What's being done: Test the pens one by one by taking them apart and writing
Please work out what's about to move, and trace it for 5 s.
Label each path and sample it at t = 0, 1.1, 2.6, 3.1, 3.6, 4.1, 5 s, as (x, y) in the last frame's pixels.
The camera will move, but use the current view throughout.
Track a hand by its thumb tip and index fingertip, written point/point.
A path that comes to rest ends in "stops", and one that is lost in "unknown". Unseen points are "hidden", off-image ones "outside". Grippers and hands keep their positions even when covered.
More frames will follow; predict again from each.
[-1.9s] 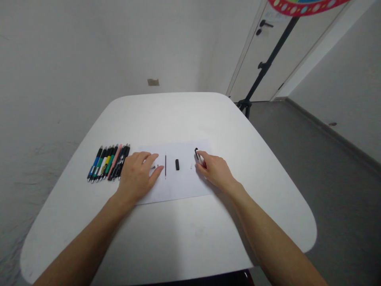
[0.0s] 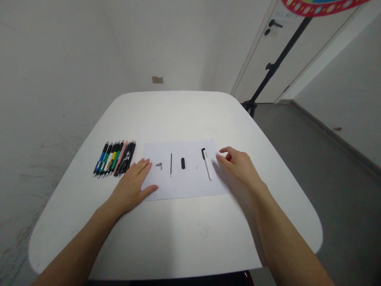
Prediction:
white pen barrel with black clip: (207, 164) (206, 159) (206, 159) (205, 155) (218, 149) (215, 151) (214, 152)
tiny white plastic pen part: (197, 166) (197, 166) (197, 166) (197, 164) (198, 162) (199, 159) (198, 157)
left hand: (156, 185)/(152, 164) (200, 173)/(193, 167) (195, 170)/(188, 162) (202, 168)/(197, 165) (198, 166)/(197, 167) (197, 158)/(195, 158) (195, 157)/(196, 159)
right hand: (219, 156)/(219, 153) (205, 163)/(205, 156) (203, 164)/(204, 157) (208, 162)/(204, 154) (218, 148)/(222, 140) (212, 150)/(214, 145) (212, 150)/(216, 146)

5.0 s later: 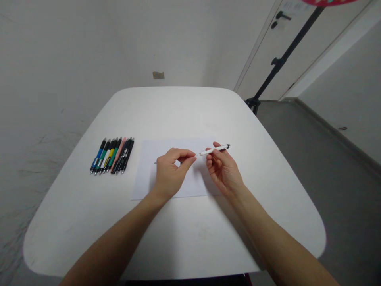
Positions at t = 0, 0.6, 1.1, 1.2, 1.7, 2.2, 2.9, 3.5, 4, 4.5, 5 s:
thin black ink refill: (171, 160) (171, 160) (171, 160) (171, 160) (171, 160) (171, 160) (171, 160) (171, 160) (171, 160) (171, 160) (180, 160)
left hand: (194, 156)/(195, 158) (195, 156)/(194, 158) (196, 157)/(191, 151) (190, 154)/(188, 151) (189, 164)/(186, 160) (190, 156)/(190, 154) (191, 154)/(187, 151) (193, 156)/(189, 153) (184, 156)/(181, 146) (174, 164)/(169, 166) (173, 165)/(172, 165)
right hand: (212, 148)/(216, 144) (208, 150)/(213, 148) (207, 150)/(213, 151) (210, 149)/(215, 151) (214, 146)/(220, 149) (213, 148)/(217, 149) (211, 150)/(215, 149) (205, 153)/(206, 153) stops

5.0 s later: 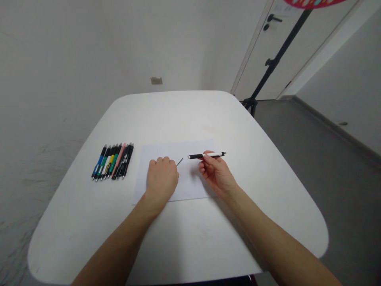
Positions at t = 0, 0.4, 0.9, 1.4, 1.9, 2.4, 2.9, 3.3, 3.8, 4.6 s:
white pen barrel with black clip: (210, 155) (214, 154) (217, 153) (215, 153) (211, 155) stops
black rubber pen grip: (196, 156) (200, 154) (207, 151) (200, 156) (200, 156) (207, 153) (197, 158) stops
thin black ink refill: (178, 164) (178, 160) (183, 157) (184, 159) (189, 157) (199, 153) (188, 160) stops
left hand: (173, 169)/(171, 169) (170, 167)/(170, 168) (171, 160)/(172, 164) (172, 158)/(173, 163) (185, 167)/(178, 153) (176, 159)/(175, 155) (181, 159)/(182, 162) (183, 160)/(182, 163) (180, 159)/(178, 157) (170, 165)/(164, 166)
right hand: (203, 155)/(205, 154) (207, 153)/(210, 152) (211, 149)/(215, 151) (206, 153)/(210, 152) (204, 154)/(208, 153) (208, 151)/(210, 154) (203, 155)/(204, 156) stops

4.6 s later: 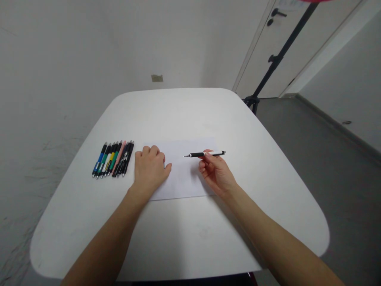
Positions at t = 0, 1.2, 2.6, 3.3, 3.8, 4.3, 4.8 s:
black rubber pen grip: (197, 155) (196, 155) (196, 154) (193, 156) (191, 158) stops
thin black ink refill: (188, 156) (186, 156) (186, 156) (183, 158) (182, 159) stops
left hand: (170, 163)/(164, 163) (173, 158)/(175, 160) (174, 159)/(173, 159) (174, 160)/(175, 161) (176, 161)/(178, 162) (180, 162)/(180, 163) (155, 160)/(155, 157)
right hand: (204, 152)/(206, 153) (202, 153)/(205, 153) (203, 153)/(205, 151) (200, 154)/(202, 153) (199, 155)/(201, 154) stops

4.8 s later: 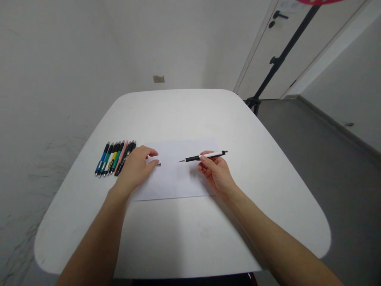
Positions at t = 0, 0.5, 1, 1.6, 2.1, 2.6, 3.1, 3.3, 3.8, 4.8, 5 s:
silver cone pen tip: (159, 164) (160, 164) (177, 162) (181, 160) stops
left hand: (157, 159)/(157, 157) (161, 164)/(161, 165) (178, 163)/(179, 162) (179, 162)/(181, 161) (179, 163)/(182, 161) (181, 163)/(181, 162) (181, 163)/(184, 167) (183, 164)/(187, 169) (182, 161)/(183, 162) stops

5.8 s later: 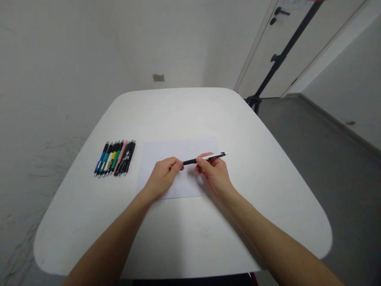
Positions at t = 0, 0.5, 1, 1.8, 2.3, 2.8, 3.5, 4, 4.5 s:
white pen barrel with black clip: (208, 158) (207, 158) (207, 158) (207, 159) (218, 157) (229, 160) (230, 158) (227, 162) (227, 152)
black rubber pen grip: (190, 162) (190, 162) (190, 161) (190, 163) (204, 167) (210, 168) (211, 167) (212, 168) (209, 146)
silver cone pen tip: hidden hidden hidden hidden (196, 172) (203, 172) (203, 170) (204, 173) (200, 143)
left hand: (181, 161)/(183, 171) (182, 161)/(183, 169) (183, 163)/(183, 167) (182, 165)/(182, 169) (189, 170)/(181, 162) (176, 161)/(171, 157) (183, 171)/(173, 154) stops
right hand: (196, 158)/(198, 159) (196, 158)/(197, 159) (195, 158)/(197, 159) (195, 157)/(198, 161) (239, 137)/(224, 155) (257, 135)/(240, 163) (267, 135)/(239, 161) (242, 136)/(233, 157) (217, 144)/(214, 145)

